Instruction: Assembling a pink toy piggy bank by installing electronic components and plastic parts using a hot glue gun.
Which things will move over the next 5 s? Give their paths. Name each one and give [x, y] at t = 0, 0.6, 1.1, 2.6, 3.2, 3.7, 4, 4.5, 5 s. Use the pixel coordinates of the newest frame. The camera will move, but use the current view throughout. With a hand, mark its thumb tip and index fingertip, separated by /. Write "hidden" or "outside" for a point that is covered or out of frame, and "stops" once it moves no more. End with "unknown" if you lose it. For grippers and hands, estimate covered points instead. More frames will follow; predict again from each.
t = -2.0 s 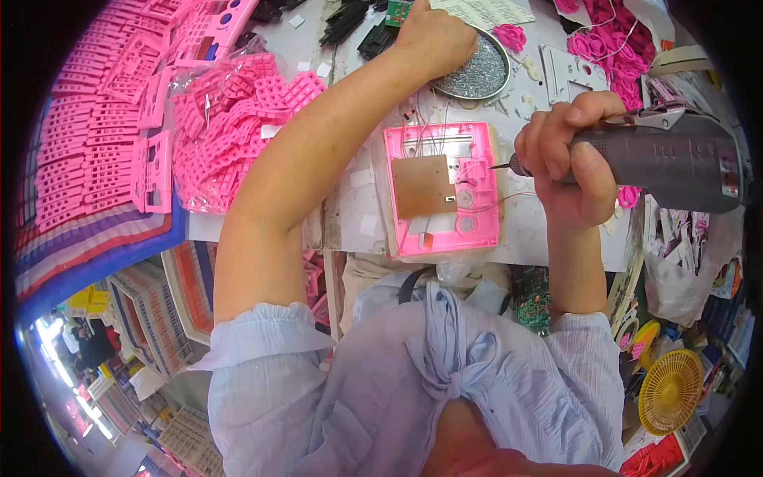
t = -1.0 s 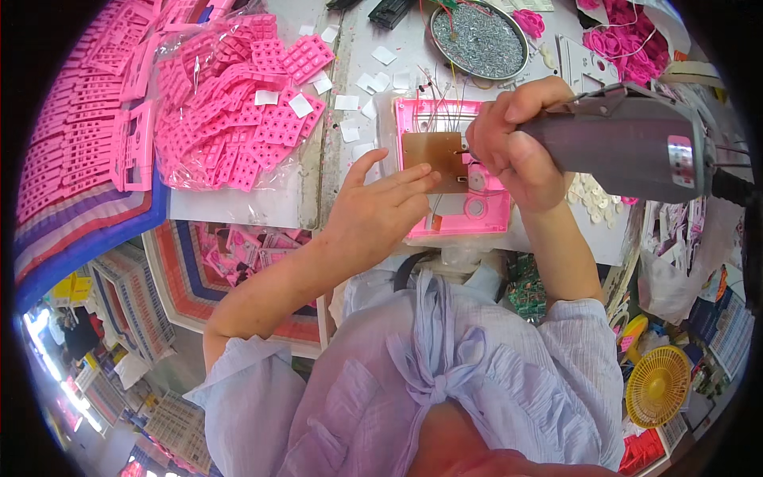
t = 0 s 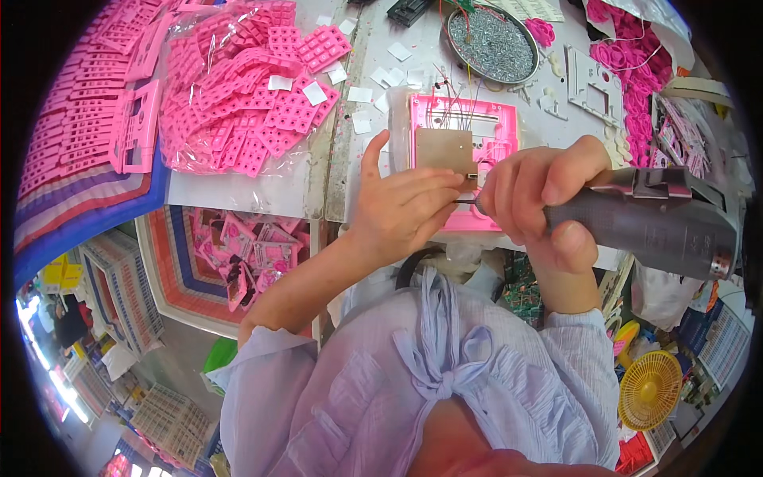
grey electric screwdriver: [632, 221] [569, 221] [619, 212] [605, 48] stops
left hand: [447, 207]/[449, 197] [411, 188]/[390, 196] [437, 199]/[439, 191] [430, 207]/[428, 200] [439, 167]/[438, 150] [430, 192]/[429, 180] stops
right hand: [571, 249]/[559, 183] [452, 214]/[480, 187] [532, 229]/[521, 167] [473, 184]/[475, 122] [460, 169]/[444, 139] [455, 175]/[452, 172] stops

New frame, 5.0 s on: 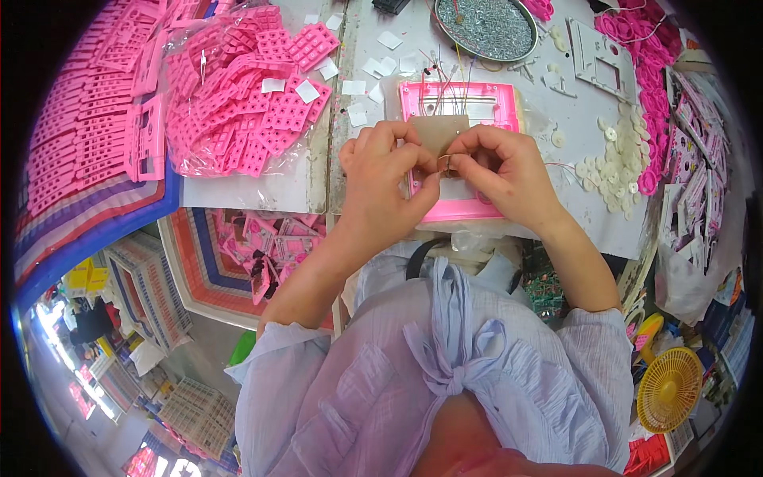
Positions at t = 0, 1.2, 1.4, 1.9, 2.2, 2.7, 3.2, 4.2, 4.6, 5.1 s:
left hand: [431, 182]/[429, 172] [435, 178]/[434, 169] [431, 179]/[432, 172] [435, 186]/[440, 171] [435, 186]/[433, 168] [401, 225]/[400, 193] [407, 167]/[419, 152] [432, 191]/[433, 180] [426, 189]/[431, 173] [465, 235]/[477, 220]
right hand: [457, 161]/[456, 158] [457, 185]/[457, 168] [451, 195]/[450, 184] [455, 203]/[452, 189] [456, 212]/[450, 195] [459, 224]/[444, 199] [447, 229]/[431, 188] [499, 167]/[492, 149] [512, 205]/[514, 194] [509, 219]/[513, 210]

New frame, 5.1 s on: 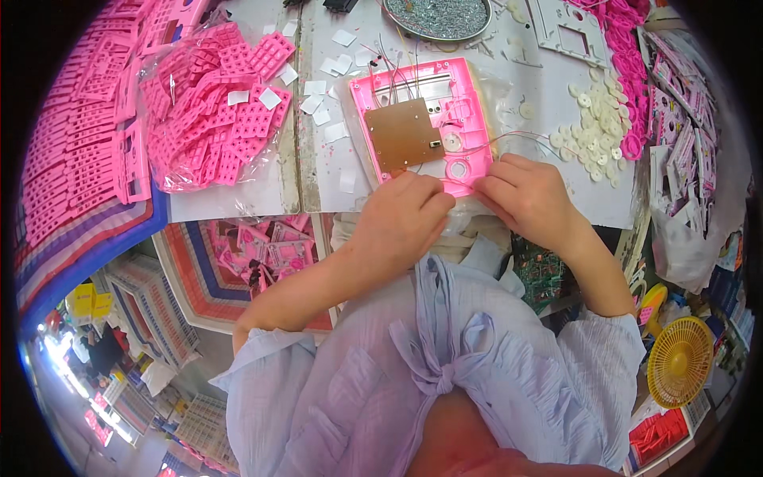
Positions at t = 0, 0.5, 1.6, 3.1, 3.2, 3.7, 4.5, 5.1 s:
left hand: [440, 219]/[449, 202] [443, 217]/[476, 192] [397, 79]/[384, 67] [424, 107]/[421, 102] [427, 111]/[428, 104] [422, 92]/[408, 83] [414, 88]/[421, 79] [421, 86]/[418, 80]
right hand: [484, 198]/[487, 188] [493, 200]/[482, 179] [419, 92]/[424, 90] [451, 144]/[454, 134] [451, 143]/[454, 134] [448, 119]/[452, 105] [459, 127]/[442, 113] [464, 126]/[444, 117]

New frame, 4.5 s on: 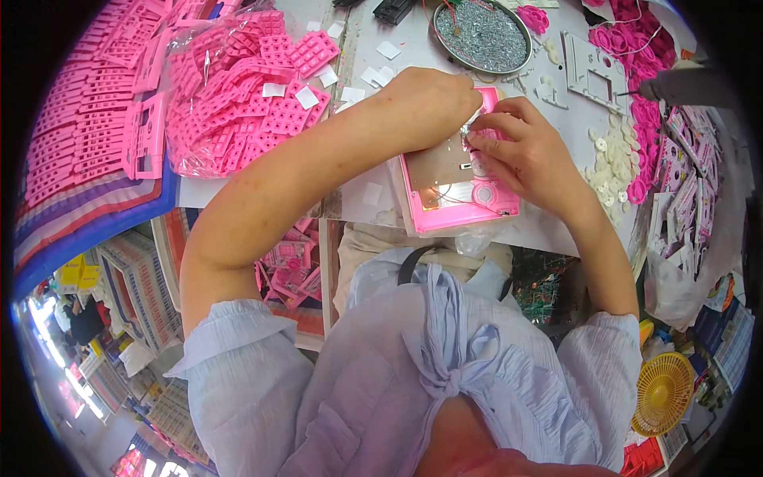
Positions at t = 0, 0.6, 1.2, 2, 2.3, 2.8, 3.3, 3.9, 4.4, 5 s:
black plastic slot mechanism: [393, 10] [393, 10] [393, 10] [393, 10] [393, 10] [393, 10] [393, 10] [473, 37] [449, 169] [453, 170]
left hand: [448, 113]/[455, 105] [456, 112]/[453, 105] [423, 89]/[407, 78] [433, 127]/[429, 111] [432, 138]/[433, 122] [434, 142]/[432, 134] [431, 158]/[438, 142] [412, 142]/[406, 133] [433, 150]/[432, 137] [425, 154]/[438, 137]
right hand: [487, 157]/[474, 143] [491, 157]/[474, 145] [487, 149]/[476, 128] [489, 145]/[488, 135] [484, 154]/[484, 145] [464, 164]/[456, 129] [462, 17]/[449, 1] [487, 52]/[499, 4] [474, 165]/[473, 123] [470, 191]/[452, 147]

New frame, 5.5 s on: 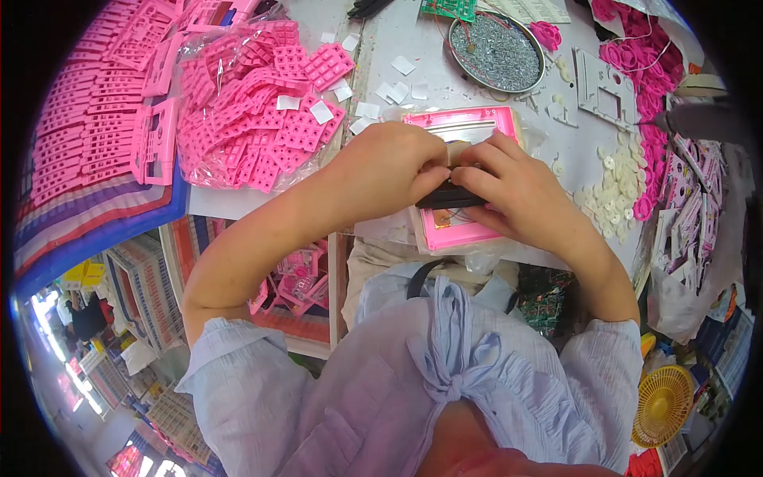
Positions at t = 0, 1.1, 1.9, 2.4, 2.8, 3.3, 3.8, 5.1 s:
grey electric screwdriver: [703, 122] [703, 122] [703, 122] [703, 122] [703, 122] [669, 66] [682, 239] [577, 213]
black plastic slot mechanism: [453, 193] [451, 174] [443, 183] [437, 184] [447, 177] [447, 177] [447, 177] [441, 180]
left hand: [438, 175]/[433, 167] [435, 148]/[427, 149] [434, 163]/[425, 162] [434, 163]/[425, 155] [484, 59]/[468, 56] [495, 48]/[488, 44] [465, 199]/[468, 191] [444, 204]/[436, 169]
right hand: [479, 209]/[461, 179] [472, 198]/[460, 152] [469, 198]/[450, 169] [461, 203]/[452, 168] unknown

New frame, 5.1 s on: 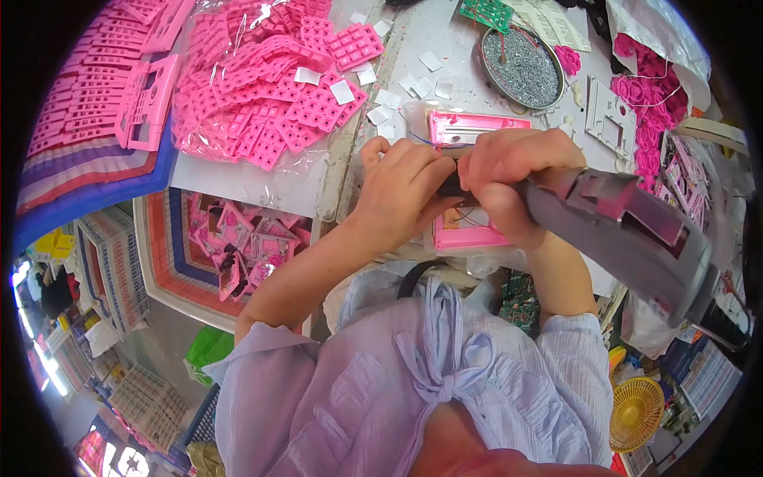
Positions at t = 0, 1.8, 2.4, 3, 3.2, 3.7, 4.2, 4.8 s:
grey electric screwdriver: [608, 233] [699, 179] [685, 101] [688, 141] [692, 204] [673, 187] [601, 101] [599, 41]
pink toy casing with brown circuit board: [479, 180] [479, 180] [479, 180] [479, 180] [479, 180] [479, 180] [479, 180] [287, 261]
black plastic slot mechanism: [452, 181] [508, 132] [508, 132] [508, 132] [508, 132] [512, 134] [501, 135] [274, 212]
left hand: [452, 205]/[452, 170] [480, 107]/[477, 87] [527, 72]/[520, 71] [535, 100]/[524, 91] [507, 161]/[508, 156] [506, 159]/[506, 137] [486, 149]/[489, 125] [264, 235]/[268, 200]
right hand: [470, 188]/[495, 170] [528, 198]/[547, 156] [649, 68]/[671, 54] [642, 114]/[646, 70] [633, 163]/[650, 99] [594, 143]/[614, 103] [523, 89]/[540, 78] [632, 149]/[631, 140]

